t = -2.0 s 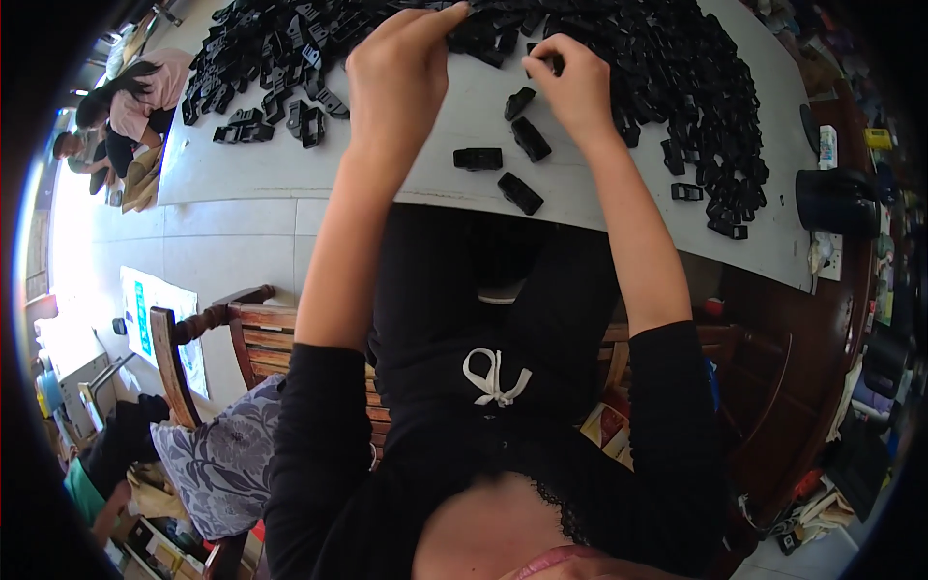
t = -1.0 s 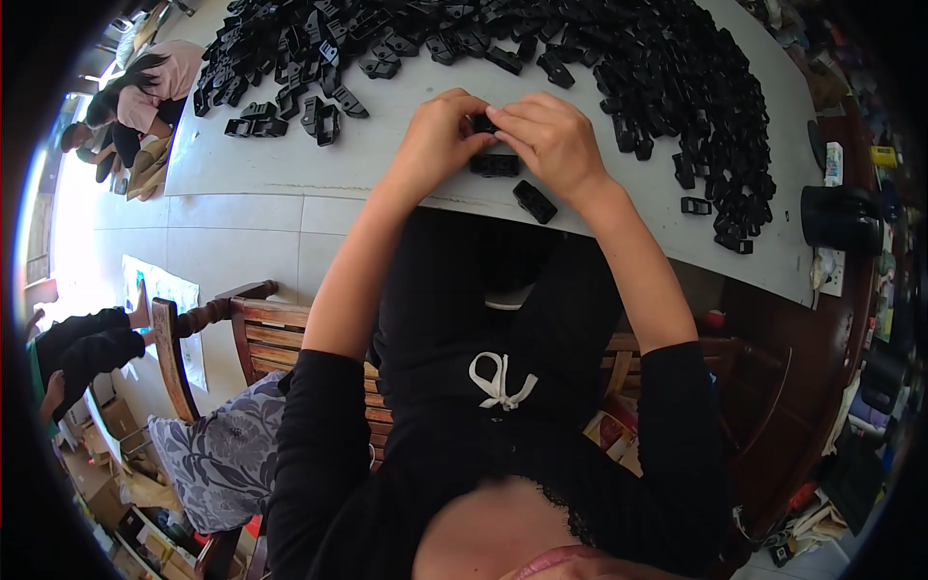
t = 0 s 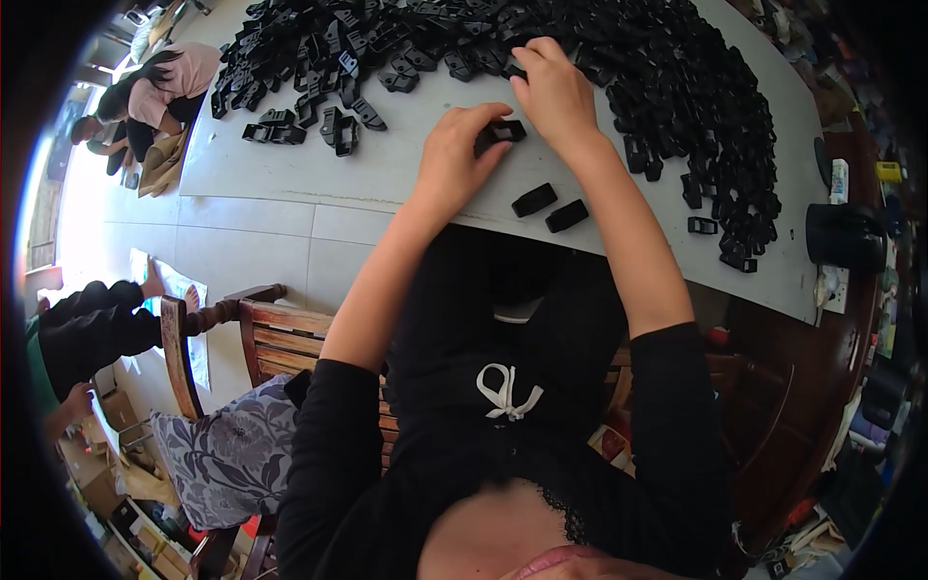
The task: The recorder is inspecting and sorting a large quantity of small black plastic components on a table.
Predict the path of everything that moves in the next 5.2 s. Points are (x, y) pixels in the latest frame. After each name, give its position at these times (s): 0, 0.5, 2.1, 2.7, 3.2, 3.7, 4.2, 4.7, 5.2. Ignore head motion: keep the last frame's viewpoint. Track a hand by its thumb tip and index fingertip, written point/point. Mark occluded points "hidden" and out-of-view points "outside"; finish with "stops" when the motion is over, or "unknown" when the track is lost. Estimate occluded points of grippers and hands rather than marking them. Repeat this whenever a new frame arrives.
black plastic clip frame: (503, 132) (480, 145) (500, 201) hidden hidden hidden hidden hidden hidden
black plastic clip insert: (518, 67) (511, 145) hidden hidden hidden hidden hidden hidden hidden
black plastic clip frame: hidden hidden (479, 119) (499, 179) (493, 177) (500, 195) (502, 214) (502, 214) hidden
black plastic clip insert: hidden hidden (551, 128) (547, 141) (507, 173) hidden hidden hidden hidden
black plastic clip frame: hidden hidden (455, 130) (458, 125) (458, 125) (458, 125) (478, 156) (486, 160) (557, 189)
black plastic clip insert: hidden hidden (521, 121) (521, 121) (521, 121) (521, 121) (499, 141) hidden hidden
black plastic clip frame: hidden hidden hidden (435, 109) (435, 109) (435, 109) (435, 109) (442, 99) (509, 147)
left hand: (501, 144)/(506, 110) (492, 159)/(489, 89) (475, 150)/(470, 96) (498, 183)/(494, 159) (491, 193)/(492, 164) (490, 207)/(492, 179) (476, 167)/(474, 149) (462, 139)/(457, 113) (505, 154)/(510, 127)
right hand: (518, 73)/(515, 51) (511, 152)/(507, 127) (513, 243)/(496, 203) (557, 158)/(549, 131) (511, 186)/(503, 160) (525, 191)/(513, 154) (506, 154)/(499, 128) (497, 195)/(491, 153) (588, 124)/(577, 105)

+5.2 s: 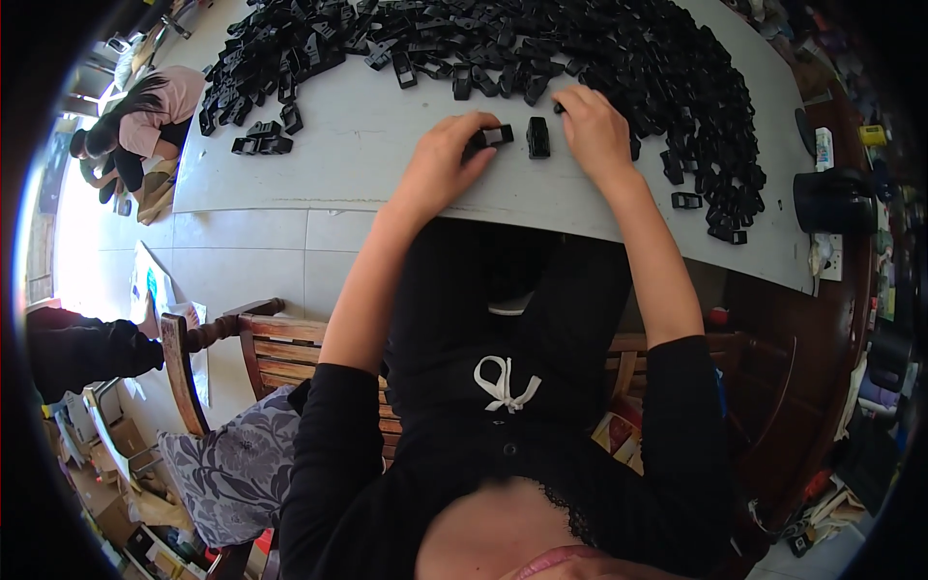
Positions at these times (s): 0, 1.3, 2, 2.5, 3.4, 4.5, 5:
black plastic clip frame: (490, 138) (490, 142) (512, 203) stops
black plastic clip insert: (560, 106) (513, 143) hidden hidden hidden hidden hidden
black plastic clip frame: hidden (459, 82) (464, 84) (469, 109) (486, 140) (540, 201) (540, 201)
black plastic clip insert: hidden (534, 87) (538, 86) (548, 111) hidden hidden hidden
black plastic clip frame: hidden hidden hidden (399, 70) (399, 81) (474, 136) (480, 136)
left hand: (487, 146)/(491, 119) (489, 157)/(494, 114) (466, 93)/(459, 71) (467, 109)/(460, 98) (430, 92)/(418, 77) (483, 142)/(465, 124) (484, 150)/(483, 99)
right hand: (568, 112)/(555, 93) (525, 146)/(514, 121) (535, 102)/(539, 86) (546, 116)/(553, 101) (500, 167)/(492, 142) (511, 129)/(509, 105) (513, 135)/(499, 118)

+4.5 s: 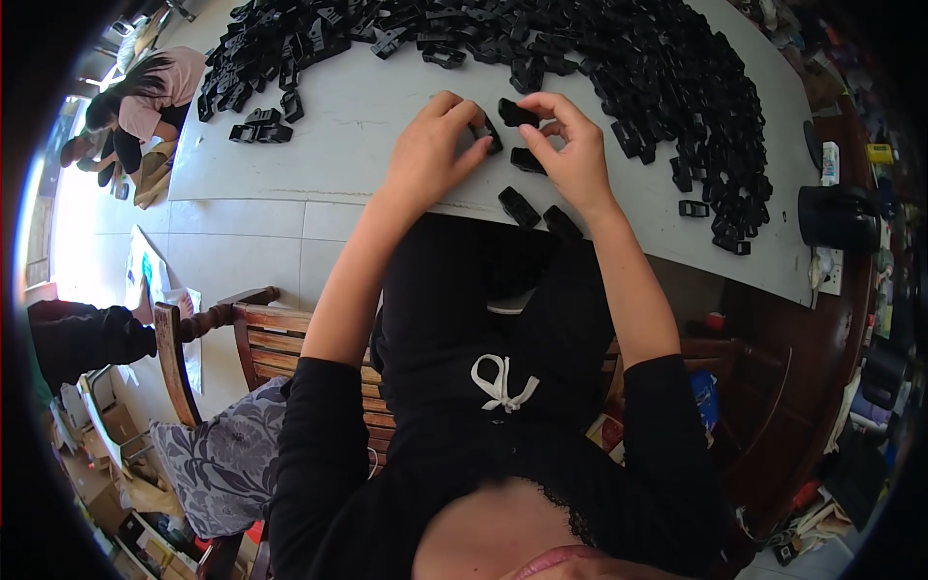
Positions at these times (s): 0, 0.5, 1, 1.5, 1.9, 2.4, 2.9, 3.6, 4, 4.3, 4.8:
black plastic clip frame: (486, 133) (490, 136) (491, 132) (483, 178) stops
black plastic clip frame: (442, 55) (442, 55) (442, 55) (449, 59) (484, 112) (491, 152) (576, 182) stops
black plastic clip insert: hidden hidden hidden (529, 81) (504, 97) hidden hidden hidden hidden hidden hidden
black plastic clip frame: hidden hidden hidden hidden hidden hidden (431, 101) (481, 126) (533, 181) stops
black plastic clip frame: hidden hidden hidden hidden hidden hidden (438, 42) (438, 42) (450, 64) (477, 101) (479, 109)
black plastic clip insert: hidden hidden hidden hidden hidden hidden hidden hidden (551, 50) (537, 89) hidden
left hand: (492, 138)/(475, 119) (493, 147)/(495, 95) (492, 147)/(498, 96) (455, 83)/(446, 62) (473, 122)/(471, 93) (421, 68)/(415, 46) (443, 106)/(449, 80) (466, 110)/(474, 66) (435, 65)/(439, 51) (476, 113)/(490, 69) (490, 121)/(501, 62)
right hand: (521, 127)/(521, 102) (523, 133)/(510, 115) (519, 142)/(502, 122) (528, 94)/(530, 74) (523, 110)/(515, 87) (512, 148)/(502, 128) (515, 95)/(516, 71) (499, 147)/(489, 121) (555, 83)/(550, 68) (542, 92)/(540, 79) (498, 125)/(495, 109)

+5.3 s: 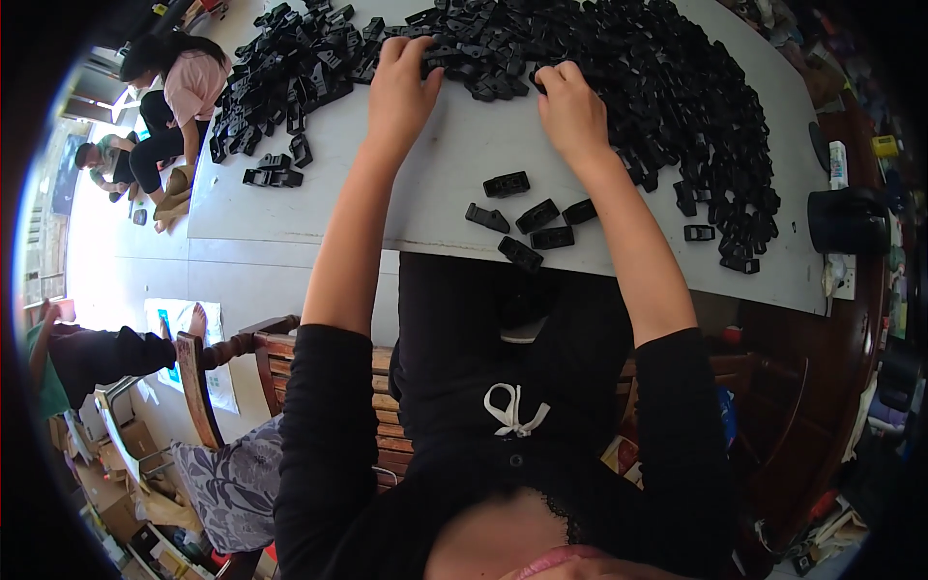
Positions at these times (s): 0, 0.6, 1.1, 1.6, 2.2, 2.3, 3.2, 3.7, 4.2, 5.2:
black plastic clip frame: (506, 184) (506, 184) (506, 184) (506, 206) hidden hidden hidden hidden hidden hidden
black plastic clip frame: hidden (457, 138) (483, 173) (466, 145) (489, 219) (487, 220) hidden hidden hidden hidden
black plastic clip insert: (539, 80) (547, 84) (553, 134) (535, 214) hidden hidden hidden hidden hidden hidden
black plastic clip insert: hidden (478, 146) (500, 160) (500, 160) (500, 160) (500, 160) (512, 150) (584, 180) (582, 192) hidden
black plastic clip frame: hidden hidden hidden hidden hidden hidden hidden hidden (444, 143) (491, 224)
left hand: (434, 67)/(434, 46) (434, 119)/(444, 115) (481, 191)/(492, 160) (469, 156)/(447, 151) (490, 233)/(490, 193) (489, 234)/(492, 192) (438, 86)/(414, 45) (476, 132)/(466, 80) (453, 171)/(453, 122) (495, 236)/(498, 193)
right hand: (541, 93)/(542, 84) (552, 99)/(548, 77) (552, 144)/(553, 122) (522, 212)/(506, 191) (516, 226)/(505, 209) (512, 229)/(500, 213) (496, 182)/(489, 152) (574, 189)/(571, 153) (573, 201)/(574, 175) (515, 248)/(509, 224)

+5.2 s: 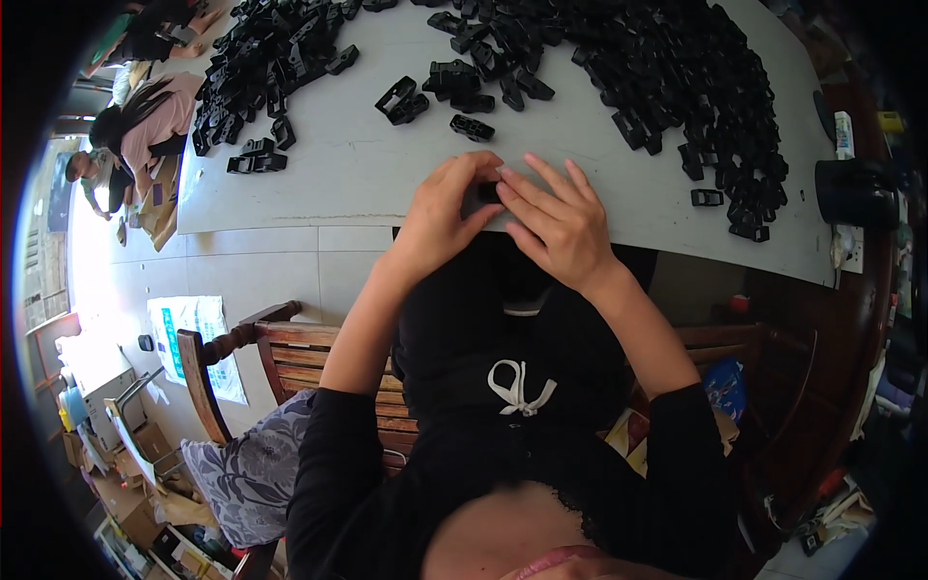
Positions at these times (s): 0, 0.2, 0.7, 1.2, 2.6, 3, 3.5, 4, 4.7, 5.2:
black plastic clip frame: (489, 191) (515, 203) (515, 203) (515, 203) (515, 203) hidden hidden hidden hidden hidden
black plastic clip insert: (471, 128) (471, 128) (477, 119) (498, 144) hidden hidden hidden hidden hidden hidden
black plastic clip frame: hidden hidden (421, 101) (465, 125) (505, 200) hidden hidden hidden hidden hidden
black plastic clip frame: hidden hidden hidden hidden (549, 116) (498, 160) (489, 158) (479, 173) (503, 197) (503, 197)
black plastic clip insert: (473, 103) (473, 103) (473, 103) (473, 103) (473, 103) (473, 103) (501, 109) (499, 163) hidden hidden
black plastic clip frame: (394, 94) (394, 94) (394, 94) (394, 94) (394, 94) (394, 94) (394, 94) (394, 94) (404, 88) (473, 147)
black plastic clip insert: (409, 109) (409, 109) (409, 109) (409, 109) (409, 109) (409, 109) (409, 109) (409, 109) (429, 115) (503, 127)
left hand: (494, 205)/(495, 158) (483, 179)/(485, 151) (435, 97)/(435, 77) (434, 117)/(443, 100) (490, 204)/(499, 174) (489, 175)/(490, 144) (499, 189)/(489, 168) (483, 188)/(469, 157) (411, 106)/(402, 94) (464, 159)/(450, 140)
right hand: (515, 216)/(509, 191) (547, 157)/(535, 138) (516, 141)/(477, 134) (513, 145)/(494, 132) (536, 165)/(527, 139) (524, 148)/(518, 139) (505, 119)/(501, 94) (511, 177)/(490, 161) (449, 125)/(428, 101) (510, 141)/(504, 112)

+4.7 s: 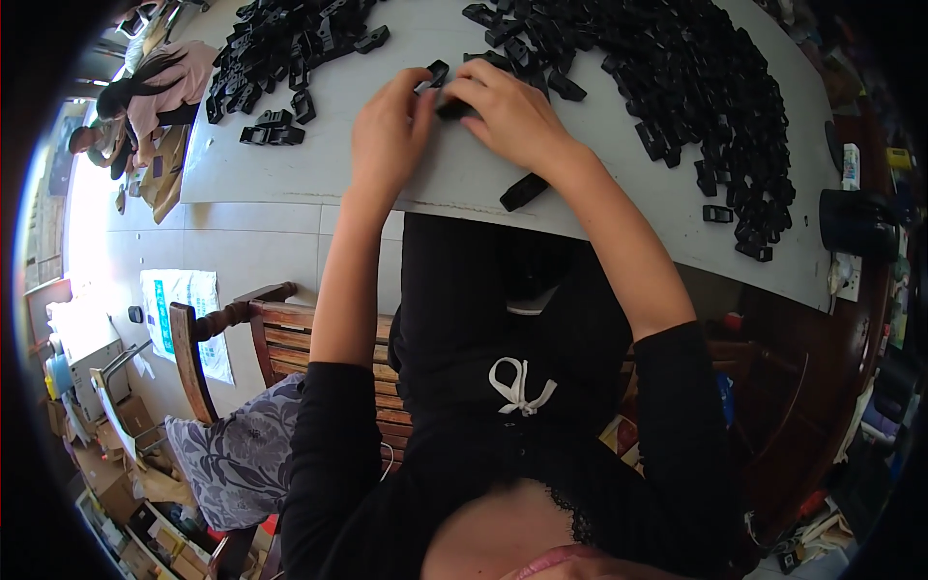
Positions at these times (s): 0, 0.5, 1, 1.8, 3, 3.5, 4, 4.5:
black plastic clip frame: (431, 77) (496, 142) (494, 158) (518, 151) (518, 151) hidden hidden hidden
black plastic clip insert: (454, 106) (529, 126) hidden hidden hidden hidden hidden hidden
black plastic clip frame: (486, 59) (486, 59) (486, 59) (479, 83) (466, 140) (463, 147) (524, 207) (524, 207)
black plastic clip insert: hidden hidden hidden (528, 77) (514, 119) hidden hidden hidden
black plastic clip insert: hidden hidden hidden hidden (536, 89) (536, 89) (536, 89) (553, 99)
bunch of black plastic clips: (273, 129) (273, 129) (273, 129) (273, 129) (273, 129) (273, 129) (324, 113) (461, 113)
left hand: (434, 96)/(426, 83) (484, 153)/(472, 134) (499, 170)/(495, 134) (458, 87)/(466, 69) (480, 150)/(467, 120) (479, 159)/(473, 110) (340, 115)/(317, 90) (470, 123)/(461, 80)
right hand: (470, 119)/(452, 92) (530, 140)/(528, 111) (525, 162)/(509, 139) (514, 87)/(515, 71) (523, 130)/(514, 104) (495, 153)/(473, 135) (556, 142)/(547, 131) (545, 115)/(545, 84)

